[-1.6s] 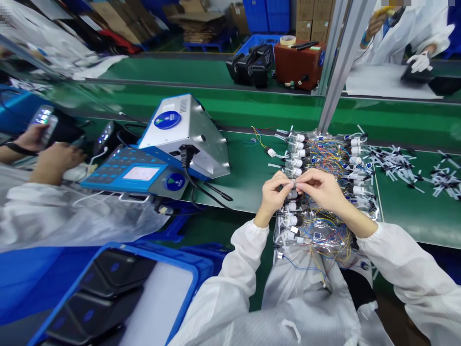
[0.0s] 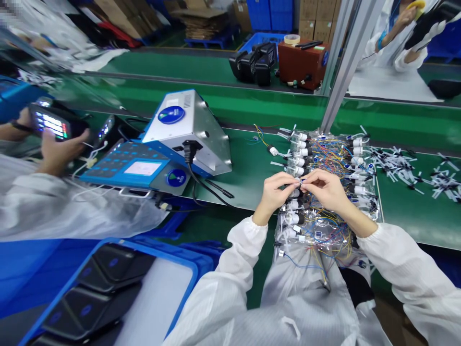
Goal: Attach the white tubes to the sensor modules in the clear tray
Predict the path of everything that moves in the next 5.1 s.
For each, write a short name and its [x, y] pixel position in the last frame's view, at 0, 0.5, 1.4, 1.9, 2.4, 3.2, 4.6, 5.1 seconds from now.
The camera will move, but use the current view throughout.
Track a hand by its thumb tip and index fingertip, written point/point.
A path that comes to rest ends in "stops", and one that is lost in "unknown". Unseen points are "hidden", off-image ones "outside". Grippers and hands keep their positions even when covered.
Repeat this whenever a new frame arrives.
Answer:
white and black wired sensor module: hidden hidden [302, 124] [288, 121] [188, 21] [304, 169] [298, 170] [298, 171]
left hand: [298, 185]/[300, 183] [273, 169]/[276, 170] [287, 55]/[284, 58] [268, 51]/[267, 52] outside [281, 163]/[282, 162] [296, 168]/[296, 168] [297, 169]/[298, 168]
right hand: [302, 186]/[303, 187] [307, 181]/[306, 180] [316, 181]/[314, 173] [330, 181]/[327, 174] [346, 144]/[344, 149] [443, 127]/[445, 124] [300, 164]/[302, 166] [301, 166]/[301, 170]

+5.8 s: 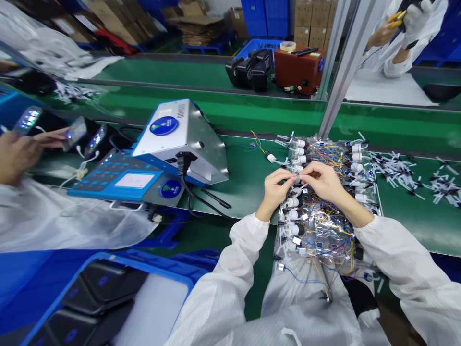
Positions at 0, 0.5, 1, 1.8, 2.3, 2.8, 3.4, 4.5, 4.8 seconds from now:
white and black wired sensor module: hidden hidden hidden [314, 173] [285, 167] [298, 170] [298, 178] [301, 171] [302, 172]
left hand: [296, 178]/[297, 177] [294, 176]/[294, 175] [280, 169]/[280, 171] [293, 163]/[291, 163] [286, 139]/[281, 143] [292, 142]/[290, 146] [293, 173]/[290, 169] [291, 167]/[283, 161] [292, 166]/[285, 165]
right hand: [298, 176]/[301, 179] [299, 174]/[300, 171] [313, 177]/[307, 180] [337, 171]/[337, 174] [311, 179]/[303, 179] [347, 188]/[337, 188] [316, 159]/[317, 167] [343, 164]/[342, 168] [348, 165]/[347, 169]

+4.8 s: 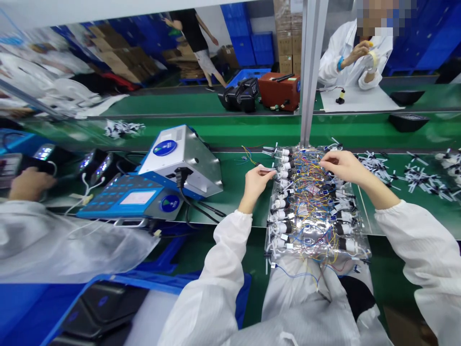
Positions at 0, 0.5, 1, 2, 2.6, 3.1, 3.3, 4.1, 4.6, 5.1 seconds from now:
white and black wired sensor module: [285, 175] [288, 162] [285, 176] [280, 156] [278, 155] [269, 149] [269, 145] [266, 142] [263, 145] [257, 130]
left hand: [277, 171]/[272, 171] [286, 152]/[281, 151] [276, 170]/[274, 169] [277, 126]/[275, 130] [266, 125]/[268, 130] [248, 117]/[254, 122] [247, 114]/[253, 118] [238, 111]/[246, 116] [238, 112]/[243, 119] [224, 93]/[228, 99]
right hand: [320, 164]/[321, 167] [326, 162]/[324, 164] [320, 166]/[318, 168] [314, 181]/[309, 181] [312, 184]/[312, 183] [312, 176]/[311, 178] [306, 172]/[304, 172] [299, 177]/[297, 172] [306, 177]/[301, 176] [308, 144]/[308, 147]

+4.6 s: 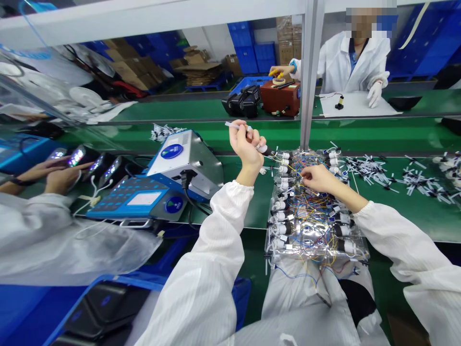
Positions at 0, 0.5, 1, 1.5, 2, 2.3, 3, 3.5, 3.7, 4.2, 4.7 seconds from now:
white and black wired sensor module: [264, 149] [258, 135] [239, 128] [282, 168] [280, 168] [280, 174] stops
left hand: [240, 119]/[244, 124] [228, 102]/[231, 107] [182, 99]/[204, 109] [262, 161]/[261, 158] [272, 168]/[272, 167] [278, 174]/[279, 175] [279, 174]/[280, 175] stops
right hand: [305, 180]/[300, 179] [306, 147]/[307, 150] [330, 122]/[337, 124] [387, 132]/[394, 129] [303, 148]/[309, 143] [274, 174]/[277, 172] [279, 172]/[282, 172] stops

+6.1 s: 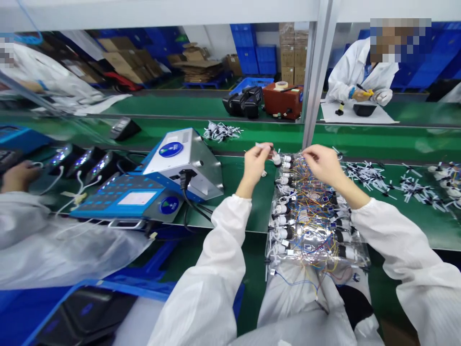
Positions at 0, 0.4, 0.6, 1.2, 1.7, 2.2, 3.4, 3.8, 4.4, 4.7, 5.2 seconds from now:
white and black wired sensor module: [277, 160] [278, 112] [237, 92] [273, 149] [285, 165] [283, 171] [284, 178] [284, 177] [284, 178] [283, 177] [283, 171]
left hand: [268, 147]/[270, 146] [230, 76]/[244, 73] [178, 57]/[192, 51] [249, 145]/[250, 144] [273, 164]/[274, 163] [280, 169]/[282, 169] [283, 174]/[283, 178] [283, 174]/[283, 174] [283, 174]/[284, 174] [282, 173]/[283, 173] [272, 165]/[273, 166]
right hand: [304, 158]/[300, 159] [289, 162]/[289, 159] [306, 146]/[307, 128] [388, 120]/[389, 129] [339, 129]/[343, 128] [280, 168]/[283, 165] [284, 173]/[282, 174] [284, 171]/[283, 172] [283, 172]/[285, 173] [283, 171]/[286, 171] [284, 165]/[286, 164]

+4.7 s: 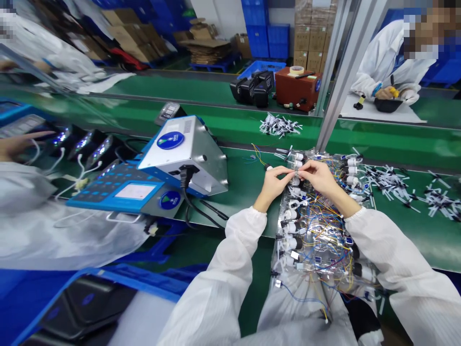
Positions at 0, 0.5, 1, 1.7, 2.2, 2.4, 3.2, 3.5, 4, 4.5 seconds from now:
white and black wired sensor module: hidden hidden [293, 158] [243, 84] [301, 161] [300, 159] [298, 161] stops
left hand: [294, 174]/[295, 174] [283, 165]/[284, 165] [288, 146]/[287, 146] [179, 45]/[186, 36] [286, 155]/[286, 154] [287, 156]/[285, 153] [298, 164]/[299, 166] [297, 162]/[297, 164] stops
right hand: [296, 173]/[299, 173] [299, 166]/[300, 165] [333, 155]/[331, 157] [362, 125]/[363, 124] [417, 133]/[425, 125] [383, 129]/[386, 123] [299, 162]/[298, 160] stops

